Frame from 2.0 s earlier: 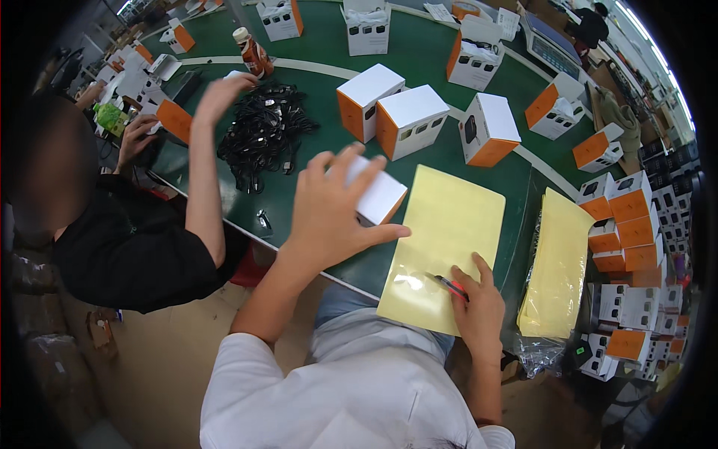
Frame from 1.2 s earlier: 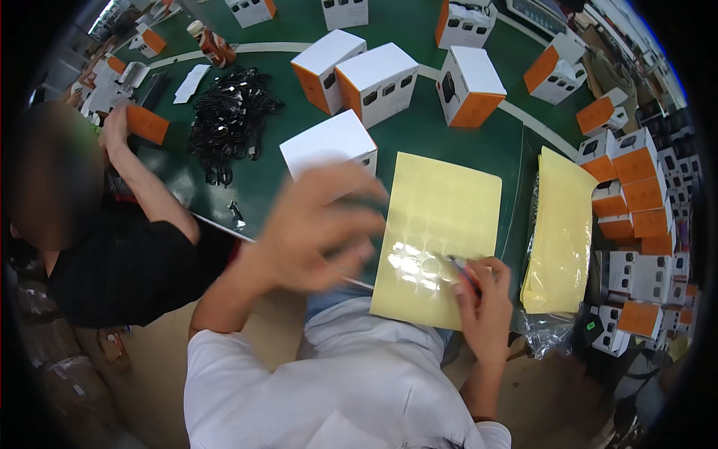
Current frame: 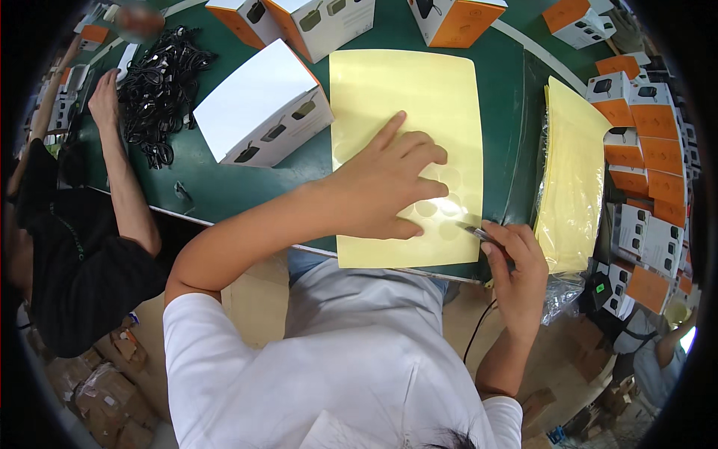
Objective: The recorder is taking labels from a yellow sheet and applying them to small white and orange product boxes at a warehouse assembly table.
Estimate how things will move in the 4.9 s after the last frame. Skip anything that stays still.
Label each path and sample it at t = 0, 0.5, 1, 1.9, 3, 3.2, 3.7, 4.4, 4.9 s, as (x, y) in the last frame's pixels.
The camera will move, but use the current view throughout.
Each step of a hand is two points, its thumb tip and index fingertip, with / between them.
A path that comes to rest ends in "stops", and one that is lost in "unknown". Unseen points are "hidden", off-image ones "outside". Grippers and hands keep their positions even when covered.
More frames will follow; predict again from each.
white and orange product box: (264, 108) (264, 108) (264, 108) (264, 108) (388, 204) (391, 205) (394, 206) (382, 162) (293, 109)
red utility knife: (489, 238) (484, 231) (482, 232) (521, 248) (490, 207) (486, 204) (506, 179) (505, 217) (470, 201)
left hand: (423, 231)/(444, 190) (439, 248)/(462, 201) unknown
right hand: (491, 244)/(488, 226) (486, 235)/(486, 224) (480, 235)/(482, 227) (496, 243)/(511, 244) (440, 199)/(471, 191) (448, 196)/(476, 191) (468, 188)/(494, 173) (459, 215)/(473, 188) (484, 208)/(474, 194)

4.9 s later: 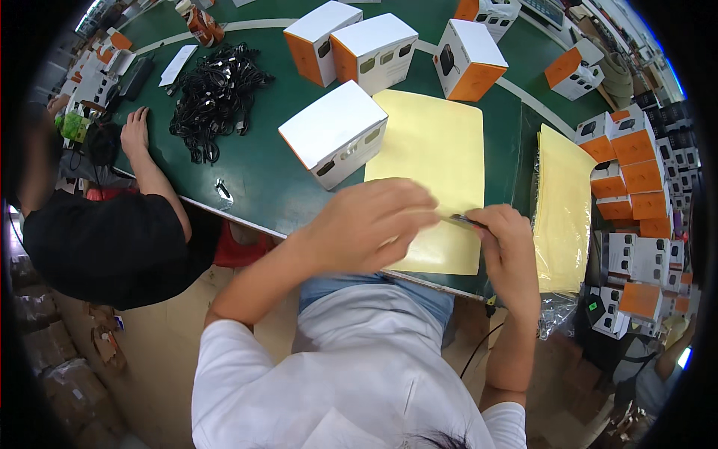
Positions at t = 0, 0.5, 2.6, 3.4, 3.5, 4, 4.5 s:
white and orange product box: (334, 135) (334, 135) (378, 196) (376, 203) (389, 207) (581, 171) (690, 239)
red utility knife: (473, 222) (451, 215) (456, 220) (491, 211) (468, 214) (441, 246) (427, 228)
left hand: (403, 244)/(424, 221) (417, 240)/(436, 195) (325, 177)/(352, 158) (327, 181)/(356, 166) (333, 182)/(366, 167) (582, 184)/(593, 125) unknown
right hand: (485, 228)/(477, 216) (455, 218)/(452, 208) (426, 220)/(453, 216) (442, 231)/(489, 214) (418, 246)/(462, 218) (455, 215)/(448, 208) (438, 199)/(429, 195)

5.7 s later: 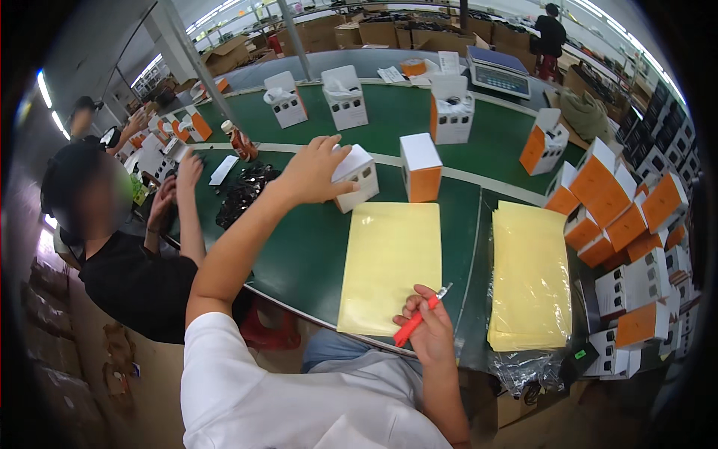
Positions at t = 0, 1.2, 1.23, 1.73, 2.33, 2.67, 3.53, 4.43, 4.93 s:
white and orange product box: (352, 177) (357, 219) (357, 219) (357, 219) (357, 219) (357, 219) (364, 249) (365, 266) (365, 271)
red utility knife: (418, 318) (402, 297) (400, 297) (403, 296) (403, 297) (409, 300) (414, 259) (395, 253) (396, 257)
left hand: (357, 186)/(358, 151) (376, 319)/(397, 271) (377, 320)/(397, 271) unknown
right hand: (424, 302)/(417, 285) (410, 299)/(406, 290) (408, 299)/(405, 290) (407, 298)/(404, 290) (395, 301)/(404, 292) (396, 301)/(408, 296) (390, 260)/(408, 257) (382, 258)/(394, 245) (374, 269)/(398, 250)

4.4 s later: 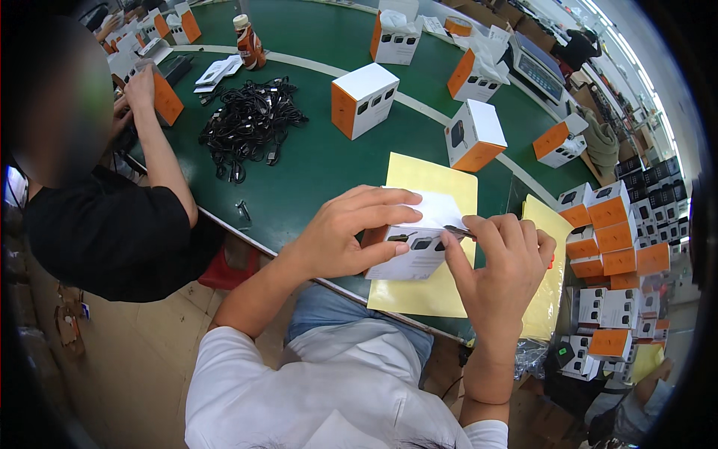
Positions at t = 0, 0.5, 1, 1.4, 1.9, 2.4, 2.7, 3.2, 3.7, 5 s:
white and orange product box: (413, 236) (411, 241) (409, 246) (409, 245) (387, 178) (373, 184) (373, 184) (373, 184) (373, 184) (387, 183)
red utility knife: (471, 236) (468, 239) (446, 282) (454, 272) (472, 263) (455, 271) (451, 275) (452, 274) (450, 278) (488, 291)
right hand: (452, 237)/(473, 227) (437, 246)/(472, 232) (429, 257)/(434, 246) (430, 256)/(440, 240) (479, 271)/(477, 249) (461, 278)/(460, 265) (456, 279)/(458, 271) (456, 278)/(457, 270) (455, 281)/(455, 273) (468, 284)/(482, 288)

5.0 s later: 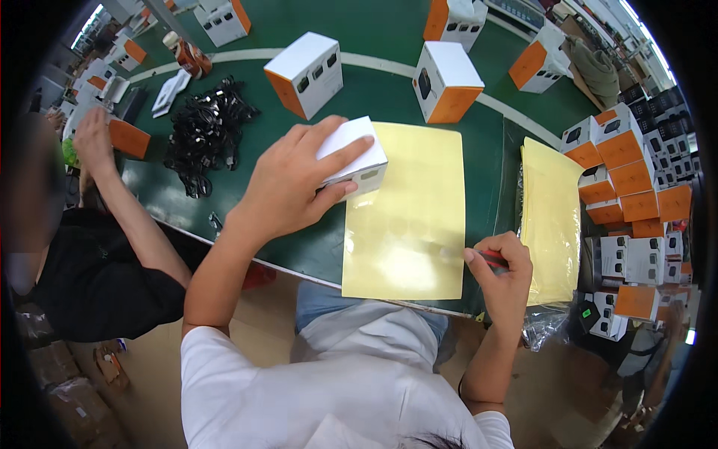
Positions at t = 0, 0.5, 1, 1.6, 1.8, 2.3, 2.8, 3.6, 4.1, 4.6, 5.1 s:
white and orange product box: (351, 159) (375, 210) (378, 220) (377, 215) (451, 158) (544, 108) (567, 128) stops
white and orange product box: (447, 82) (447, 82) (447, 82) (447, 82) (447, 82) (447, 82) (442, 88) (305, 134) stops
red utility knife: (490, 259) (476, 252) (453, 243) (458, 232) (455, 253) (443, 257) (450, 255) (478, 262) (452, 238) (448, 247) (450, 247)
left hand: (348, 191)/(363, 138) (329, 186)/(351, 165) (333, 192)/(352, 170) (336, 188)/(352, 159) (440, 136)/(434, 88) (557, 115)/(550, 87) (457, 80)/(435, 45) (347, 194)/(372, 163) (413, 271)/(440, 217) stops
right hand: (467, 253)/(483, 256) (442, 250)/(462, 249) (420, 249)/(451, 243) (419, 242)/(447, 226) (456, 230)/(454, 224) (442, 236)/(437, 230) (449, 237)/(445, 230) (475, 266)/(475, 233) (460, 245)/(455, 236) (450, 247)/(449, 241) (437, 246)/(450, 243)

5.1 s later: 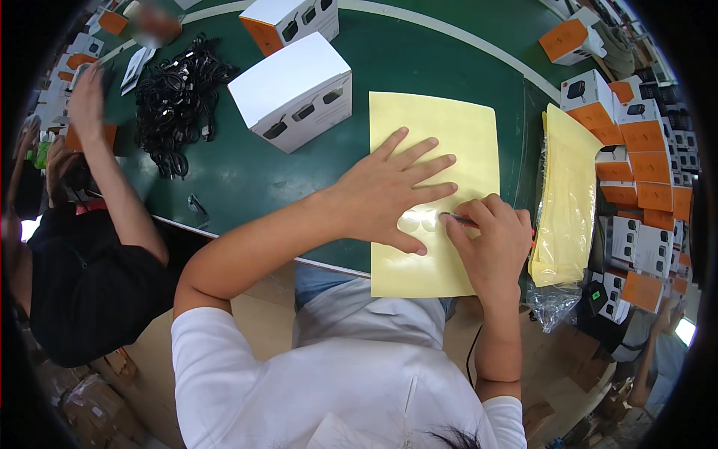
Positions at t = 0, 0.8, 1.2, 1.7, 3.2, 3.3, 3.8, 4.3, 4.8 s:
white and orange product box: (292, 92) (303, 96) (345, 149) (397, 214) (397, 230) (395, 234) (395, 225) (284, 122) (284, 122)
yellow label sheet: (434, 195) (434, 195) (434, 195) (434, 195) (434, 195) (434, 195) (434, 195) (434, 195) (450, 188)
red utility knife: (466, 221) (505, 238) (511, 237) (500, 210) (463, 245) (457, 233) (455, 245) (490, 216) (449, 233)
left hand: (422, 249)/(454, 188) (294, 134)/(302, 91) (327, 162)/(335, 128) (381, 216)/(400, 180) (387, 237)/(401, 200) (391, 238)/(404, 205) (385, 238)/(394, 207) (311, 169)/(297, 135) (415, 255)/(448, 200)
right hand: (451, 220)/(465, 217) (479, 233)/(491, 232) (476, 229)/(496, 229) (458, 203)/(485, 203) (435, 221)/(440, 214) (433, 227)/(440, 217) (429, 222)/(428, 217) (496, 226)/(489, 201) (462, 234)/(455, 226)

